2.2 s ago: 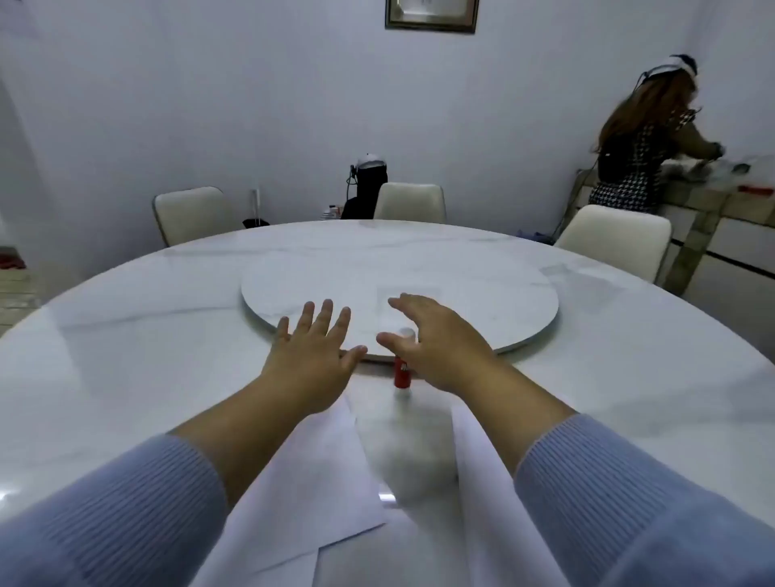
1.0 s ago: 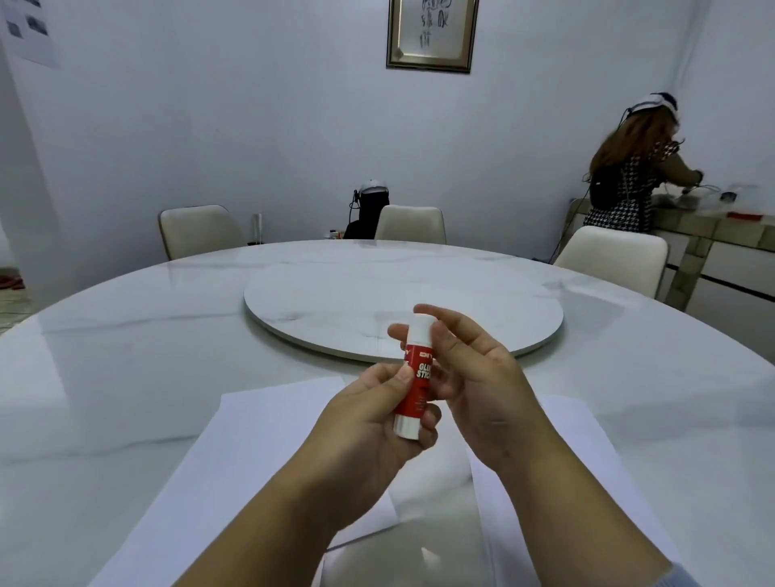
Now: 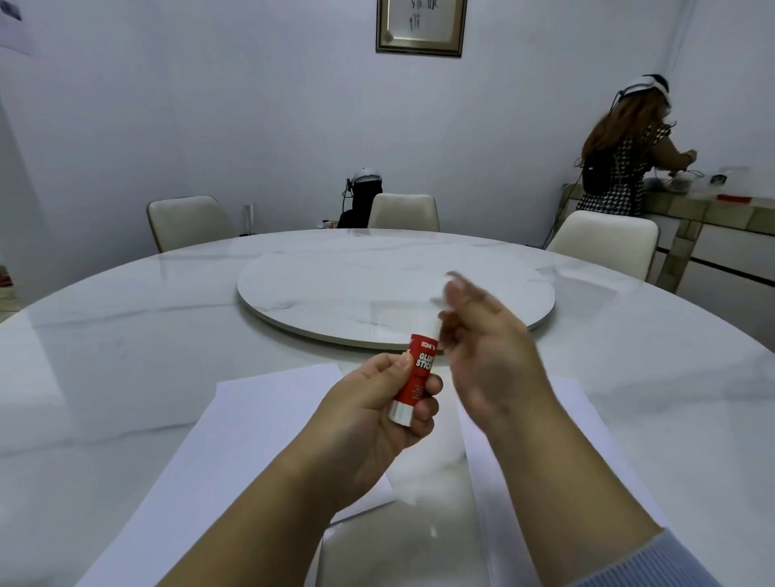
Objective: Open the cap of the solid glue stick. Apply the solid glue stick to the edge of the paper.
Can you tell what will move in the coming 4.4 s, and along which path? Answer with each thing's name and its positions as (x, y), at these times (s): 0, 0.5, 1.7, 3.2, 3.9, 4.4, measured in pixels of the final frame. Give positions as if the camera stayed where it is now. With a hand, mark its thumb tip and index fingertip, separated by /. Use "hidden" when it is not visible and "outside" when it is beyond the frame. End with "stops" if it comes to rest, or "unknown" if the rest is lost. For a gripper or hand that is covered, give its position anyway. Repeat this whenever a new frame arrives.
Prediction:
red glue stick: (415, 373) (350, 339) (368, 342) (378, 341) (510, 336) (520, 337)
white glue stick cap: (453, 294) (418, 360) stops
white paper sheet: (242, 460) (242, 460) (242, 460) (242, 460) (253, 465) (334, 525)
left hand: (414, 360)/(429, 365) (345, 329)/(360, 328) (363, 335)/(370, 324) (373, 343)/(379, 324) (390, 449)/(301, 400) outside/(391, 479)
right hand: (444, 285)/(443, 277) (417, 352)/(415, 349) (400, 351)/(373, 407) (403, 362)/(398, 429) (520, 335)/(519, 360) (532, 337)/(532, 352)

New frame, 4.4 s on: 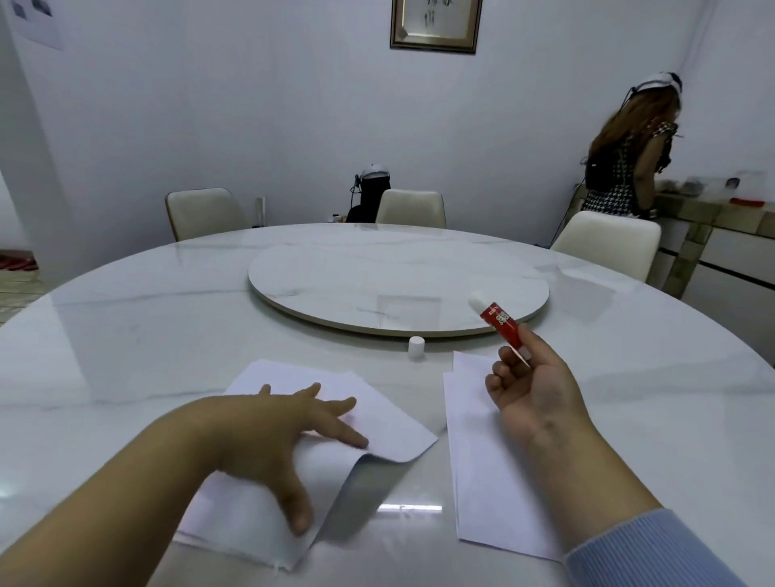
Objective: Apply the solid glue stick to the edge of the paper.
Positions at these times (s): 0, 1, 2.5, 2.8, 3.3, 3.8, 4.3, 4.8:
red glue stick: (503, 326) (408, 372) (389, 362) (410, 406) (474, 376) (415, 363) (428, 443) (466, 370)
white paper sheet: (321, 460) (357, 462) (343, 482) (349, 486) (324, 494) (340, 472) (338, 467) (344, 474)
left hand: (308, 540)/(377, 441) (382, 437)/(390, 388) (378, 435)/(377, 387) (373, 433)/(376, 388) (376, 433)/(404, 393) (396, 466)/(400, 403) (398, 459)/(398, 400) (384, 453)/(364, 392)
right hand: (512, 325)/(511, 338) (400, 370)/(403, 367) (382, 366)/(385, 356) (406, 410)/(405, 400) (477, 376)/(473, 364) (411, 365)/(412, 357) (424, 436)/(421, 432) (471, 366)/(468, 361)

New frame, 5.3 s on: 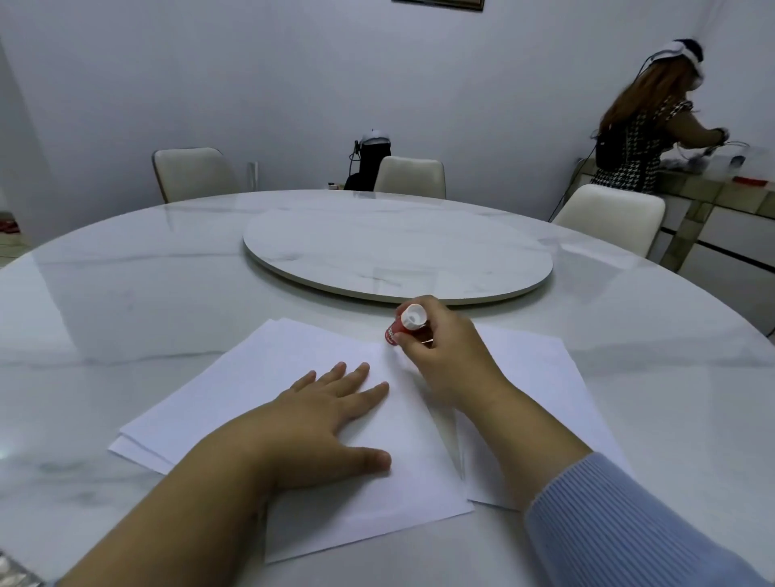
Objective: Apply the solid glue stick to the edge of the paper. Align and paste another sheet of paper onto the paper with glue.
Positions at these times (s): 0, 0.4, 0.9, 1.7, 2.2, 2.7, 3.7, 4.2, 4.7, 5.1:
red glue stick: (404, 328) (436, 392) (511, 276) (442, 297) stops
white paper sheet: (363, 448) (360, 444) (349, 427) (341, 425) (352, 426) (358, 420) (405, 474) (405, 474) hidden hidden
white paper sheet: (218, 393) (218, 393) (184, 446) (234, 529) stops
white paper sheet: (539, 387) (539, 387) (539, 387) (549, 423) (582, 415) (595, 365) (372, 386) (363, 392) (355, 402) (353, 404)
left hand: (394, 450)/(400, 373) (394, 455)/(398, 371) (397, 414)/(356, 354) (393, 416)/(378, 358) (419, 415)/(361, 365) (394, 400)/(370, 360) (274, 388)/(285, 376) (277, 387)/(278, 383) (276, 395)/(276, 393) (275, 400)/(276, 394)
right hand: (398, 330)/(396, 319) (426, 397)/(427, 389) (494, 292)/(510, 253) (502, 373)/(506, 331) (563, 370)/(565, 320) (604, 306)/(625, 302) (439, 387)/(440, 374) (435, 407)/(436, 389) (425, 405)/(426, 392) (424, 410)/(426, 394)

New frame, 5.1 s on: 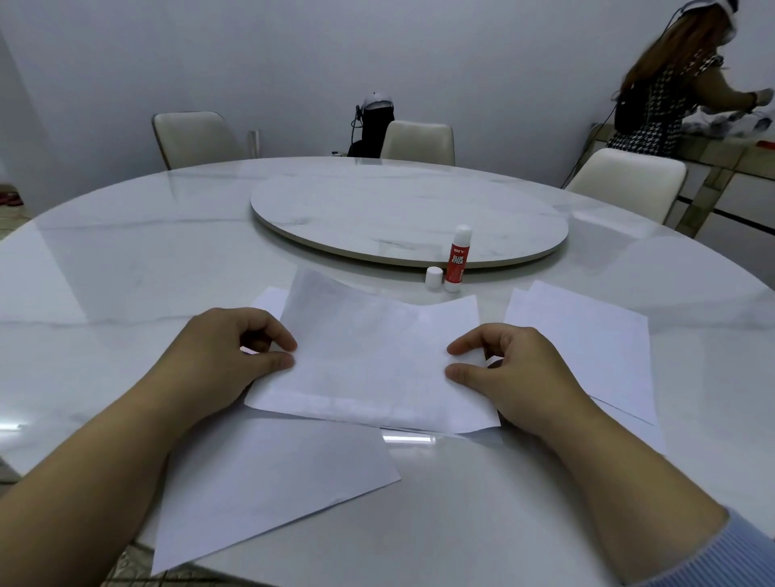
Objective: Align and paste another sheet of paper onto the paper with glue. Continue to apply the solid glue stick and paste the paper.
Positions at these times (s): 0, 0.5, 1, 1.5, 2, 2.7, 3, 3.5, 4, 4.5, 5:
white paper sheet: (266, 466) (266, 466) (266, 466) (266, 466) (266, 466) (266, 466) (266, 466) (266, 466) (308, 366) (282, 356) (292, 363)
white paper sheet: (373, 361) (376, 364) (402, 382) (405, 375) (411, 377) (419, 356) hidden hidden (580, 156) (495, 220) (487, 212)
left hand: (294, 356)/(296, 350) (294, 362)/(296, 355) (359, 336)/(356, 292) (360, 346)/(343, 302) (359, 351)/(327, 304) (335, 319)/(313, 291) (320, 299)/(302, 278) (289, 287)/(297, 282) (377, 334)/(372, 296) (367, 334)/(333, 289) (340, 324)/(340, 291)
right hand: (443, 367)/(445, 351) (445, 370)/(446, 354) (422, 342)/(428, 299) (412, 358)/(440, 318) (412, 361)/(451, 318) (429, 355)/(449, 285) (460, 370)/(464, 283) (553, 306)/(544, 297) (588, 238)/(608, 202) (535, 257)/(537, 268) (437, 270)/(461, 263)

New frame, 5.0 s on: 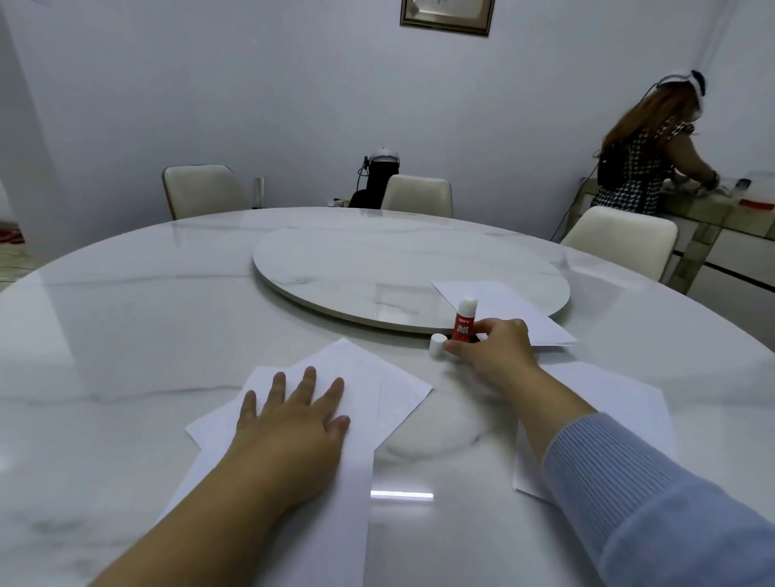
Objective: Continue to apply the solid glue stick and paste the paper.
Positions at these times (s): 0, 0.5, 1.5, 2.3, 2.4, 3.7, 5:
red glue stick: (463, 327) (455, 330) (457, 474) (507, 328) (493, 346) (508, 373) (496, 452)
white paper sheet: (291, 484) (372, 497) (381, 513) (344, 476) (346, 472) (377, 503) (363, 503)
white paper sheet: (381, 387) (381, 387) (381, 387) (381, 387) (381, 387) (493, 480) outside
left hand: (340, 403)/(341, 363) (392, 398)/(387, 362) (399, 404)/(405, 369) (397, 456)/(423, 407) (404, 437)/(427, 393) (405, 426)/(363, 370) (388, 450)/(386, 386)
right hand: (442, 339)/(465, 330) (458, 330)/(461, 314) (440, 450)/(453, 455) (512, 306)/(512, 312) (495, 325)/(497, 331) (518, 351)/(512, 356) (488, 429)/(473, 419)

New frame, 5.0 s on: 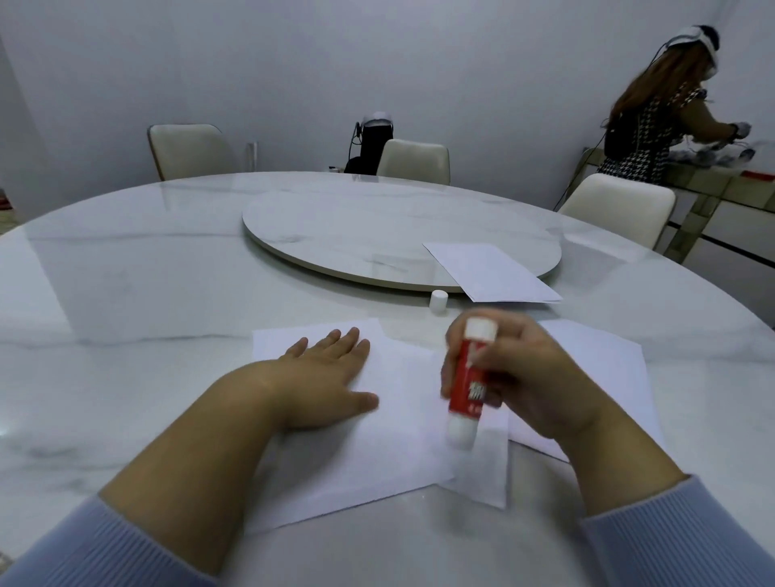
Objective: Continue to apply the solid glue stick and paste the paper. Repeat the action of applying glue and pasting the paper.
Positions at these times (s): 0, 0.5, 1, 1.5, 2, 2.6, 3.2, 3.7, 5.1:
red glue stick: (470, 380) (492, 321) (438, 324) (464, 401) (469, 281) (431, 291) stops
white paper sheet: (345, 436) (336, 397) (349, 402) (345, 400) (342, 399) (346, 396) (383, 404) (383, 404) hidden
white paper sheet: (599, 369) (599, 369) (599, 369) (599, 369) (599, 369) (599, 369) (652, 312) (467, 232) (368, 387)
left hand: (373, 394)/(373, 336) (377, 385)/(399, 343) (407, 412)/(408, 350) (408, 412)/(408, 348) (412, 411)/(414, 350) (413, 412)/(417, 348) (404, 310)/(408, 284) (350, 270)/(388, 248) (296, 387)/(300, 375)
right hand: (466, 365)/(451, 356) (508, 307)/(496, 301) (436, 321)/(433, 314) (460, 391)/(450, 386) (445, 285)/(467, 263) (558, 401)/(555, 338) (639, 338)/(648, 351) (528, 234)/(475, 236) (445, 390)/(439, 375)

